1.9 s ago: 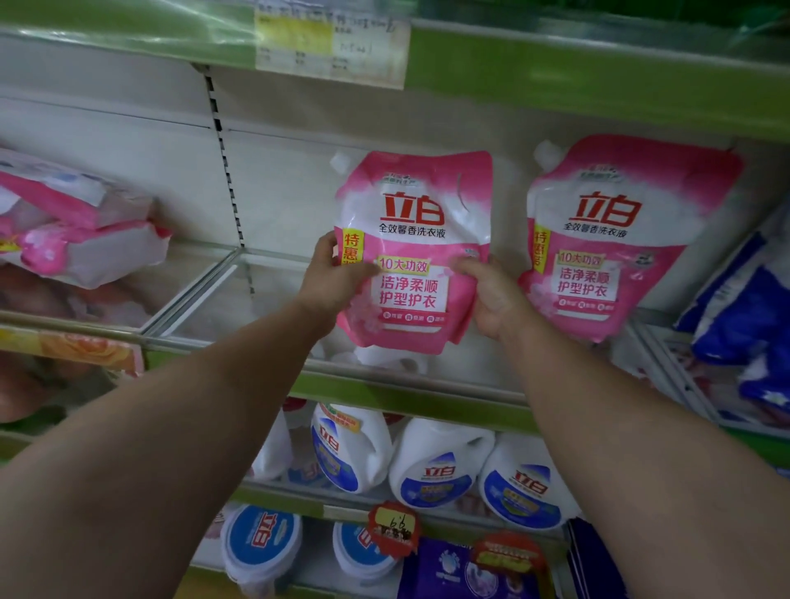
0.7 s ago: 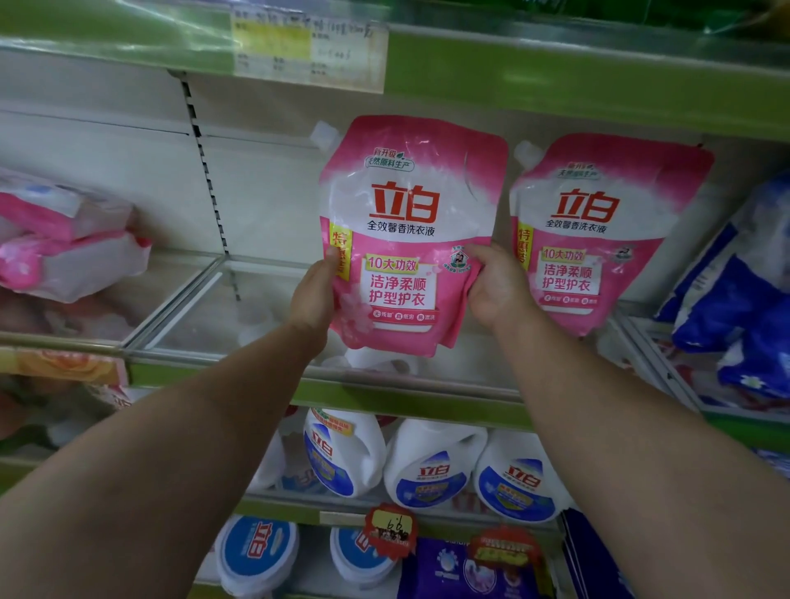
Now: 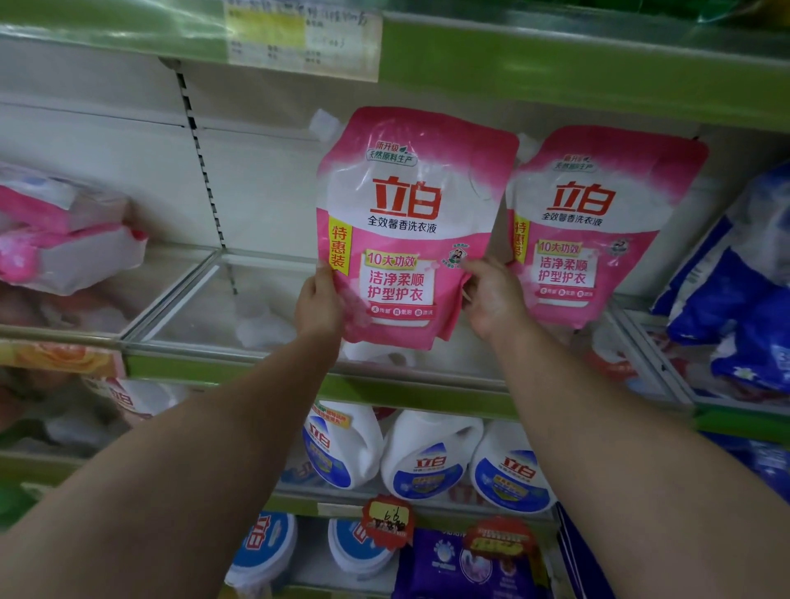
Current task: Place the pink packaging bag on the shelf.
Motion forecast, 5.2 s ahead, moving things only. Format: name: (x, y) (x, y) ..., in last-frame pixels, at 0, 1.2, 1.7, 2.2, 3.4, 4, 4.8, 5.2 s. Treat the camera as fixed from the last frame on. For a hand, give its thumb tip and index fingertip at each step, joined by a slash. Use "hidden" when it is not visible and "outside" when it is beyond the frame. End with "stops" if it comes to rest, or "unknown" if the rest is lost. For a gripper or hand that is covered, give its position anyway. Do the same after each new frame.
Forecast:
pink and white detergent pouch: (407, 227) (426, 232) (570, 254) (604, 249) (601, 247) (603, 249) (475, 319) (475, 319)
left hand: (318, 259)/(338, 276) (371, 257)/(367, 270) (507, 271)/(492, 284) (573, 309)/(521, 283) (586, 302)/(512, 288) (508, 293)/(491, 310) (289, 302)/(282, 308) (192, 293)/(193, 305)
right hand: (456, 259)/(454, 251) (445, 304)/(448, 289) (571, 309)/(569, 303) (647, 269)/(606, 285) (647, 273)/(615, 279) (606, 286)/(601, 318) (357, 293)/(360, 307) (270, 286)/(277, 297)

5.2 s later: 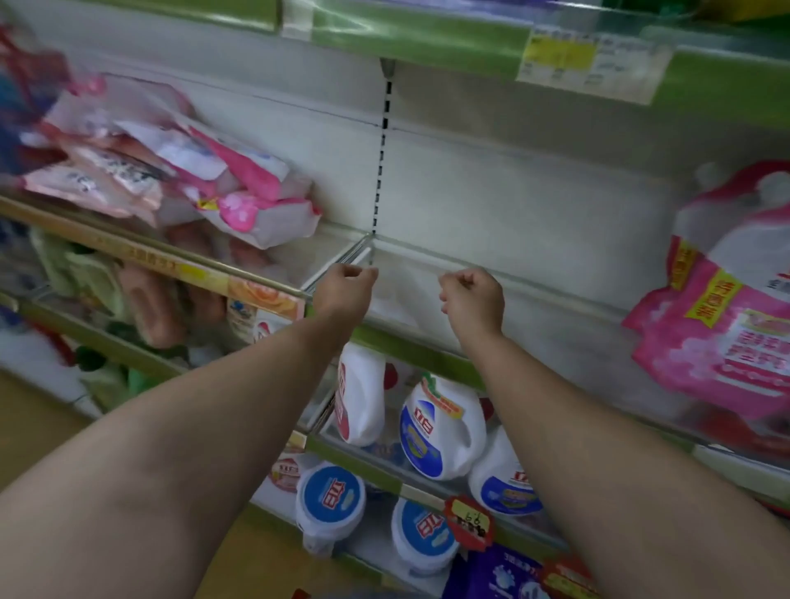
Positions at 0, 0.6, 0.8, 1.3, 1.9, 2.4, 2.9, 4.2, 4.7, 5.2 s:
pink and white detergent pouch: (241, 163) (241, 163) (241, 163) (253, 160) (259, 159) (327, 194) (367, 215) (448, 187) (513, 225) (594, 256)
left hand: (372, 265)/(367, 275) (330, 244)/(330, 254) (312, 223)/(304, 232) (251, 137)/(235, 172) (263, 156)/(273, 158) (338, 192)/(342, 198) (380, 201)/(401, 220) (405, 218)/(415, 232) (472, 271)/(467, 258) (549, 325)/(535, 294)
right hand: (440, 272)/(445, 283) (383, 249)/(389, 260) (370, 243)/(376, 256) (334, 229)/(336, 241) (342, 231)/(340, 242) (339, 201)/(367, 180) (379, 232)/(402, 187) (477, 213)/(467, 218) (553, 252)/(540, 256) (663, 289)/(640, 290)

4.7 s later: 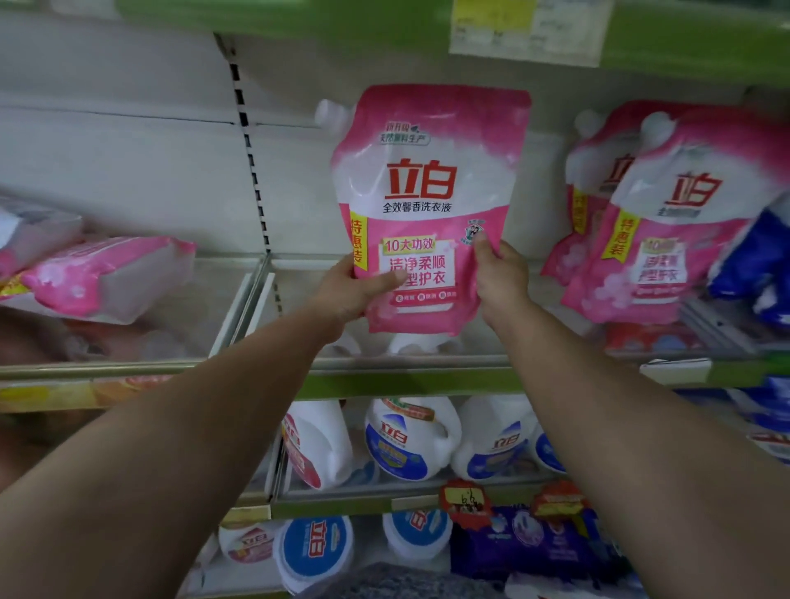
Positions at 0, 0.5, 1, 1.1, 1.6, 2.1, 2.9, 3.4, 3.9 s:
pink and white detergent pouch: (422, 210) (523, 223) (689, 234) (698, 234) (691, 226) (687, 224) (686, 228) (695, 228) (706, 227)
left hand: (408, 276)/(395, 262) (497, 306)/(470, 278) (641, 320)/(604, 287) (657, 320)/(610, 286) (649, 298)/(591, 274) (646, 295)/(588, 274) (639, 322)/(589, 285) (635, 322)/(601, 288) (585, 284)/(549, 282)
right hand: (477, 232)/(463, 238) (581, 241)/(560, 247) (751, 247)/(725, 264) (766, 253)/(733, 270) (744, 245)/(715, 262) (732, 240)/(703, 260) (729, 263)/(699, 284) (730, 286)/(720, 290) (661, 251)/(665, 259)

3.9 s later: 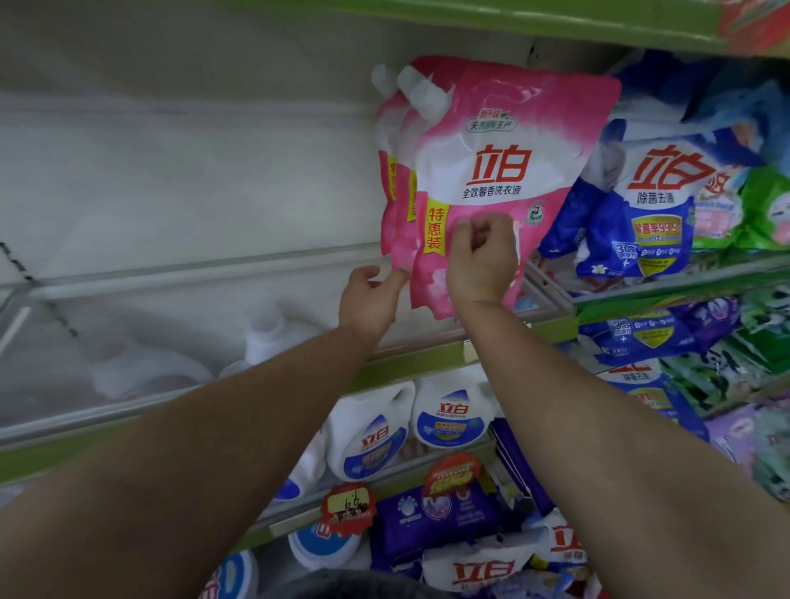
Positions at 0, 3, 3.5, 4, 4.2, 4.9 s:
pink and white detergent pouch: hidden outside outside outside outside (25, 221)
left hand: (403, 265)/(379, 266) outside unknown
right hand: (464, 221)/(467, 229) outside outside outside outside (157, 209)/(129, 244)

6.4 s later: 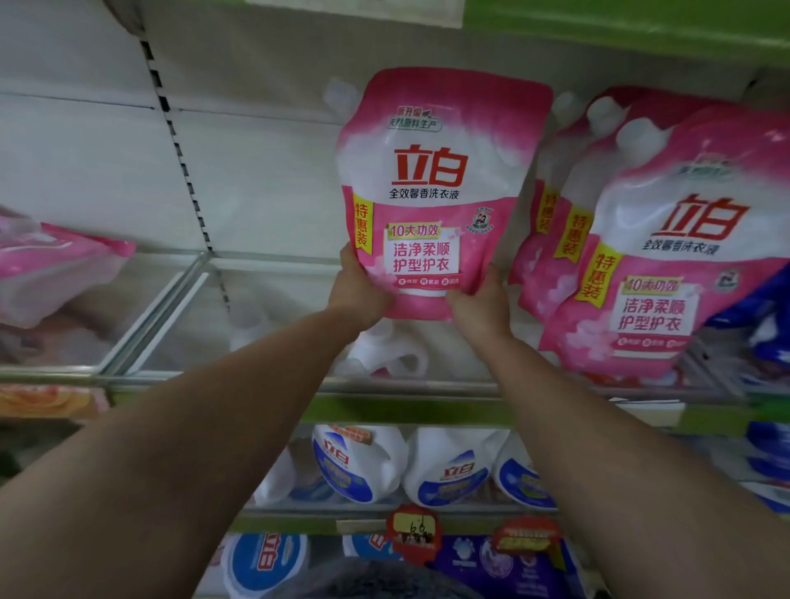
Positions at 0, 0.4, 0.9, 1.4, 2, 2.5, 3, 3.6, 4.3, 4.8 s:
pink and white detergent pouch: (428, 195) (442, 185) stops
pink and white detergent pouch: (43, 266) (43, 266) (43, 266) (43, 266) (43, 266) (43, 266) (27, 258) (82, 258) (225, 295) (224, 296)
left hand: (403, 281)/(371, 241) (403, 257)/(380, 235) (408, 269)/(366, 230) (408, 265)/(360, 240) (289, 271)/(259, 266) outside outside (66, 276)/(45, 258) (155, 329)/(168, 298) (159, 265)/(176, 284)
right hand: (450, 288)/(469, 264) (460, 287)/(486, 258) (463, 285)/(497, 252) (450, 290)/(482, 270) (352, 285)/(382, 269) (228, 298)/(260, 279) (197, 295)/(232, 280) (197, 299)/(232, 284) (208, 255)/(215, 285) (221, 297)/(233, 298)

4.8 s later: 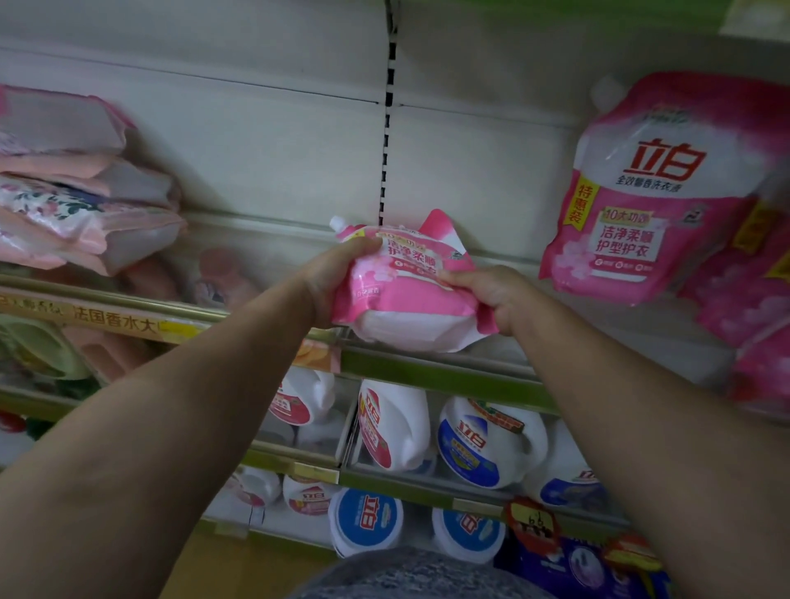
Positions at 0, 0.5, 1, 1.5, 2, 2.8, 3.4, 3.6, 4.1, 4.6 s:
pink and white detergent pouch: (407, 278) (468, 234) (577, 216) (624, 215) (623, 209) (624, 209) (633, 206) (619, 220) stops
left hand: (389, 246)/(398, 264) (460, 277)/(461, 237) (557, 278)/(553, 240) (599, 256)/(569, 244) (630, 282)/(572, 230) (637, 294)/(547, 240) (594, 283)/(566, 278) (588, 277)/(553, 289) (435, 280)/(437, 290) (254, 270)/(258, 280)
right hand: (429, 279)/(438, 281) (512, 270)/(512, 256) (623, 260)/(633, 248) (671, 252)/(683, 244) (698, 225)/(689, 230) (641, 292)/(673, 282) (649, 292)/(663, 291) (614, 286)/(623, 300) (476, 287)/(487, 304) (314, 277)/(328, 297)

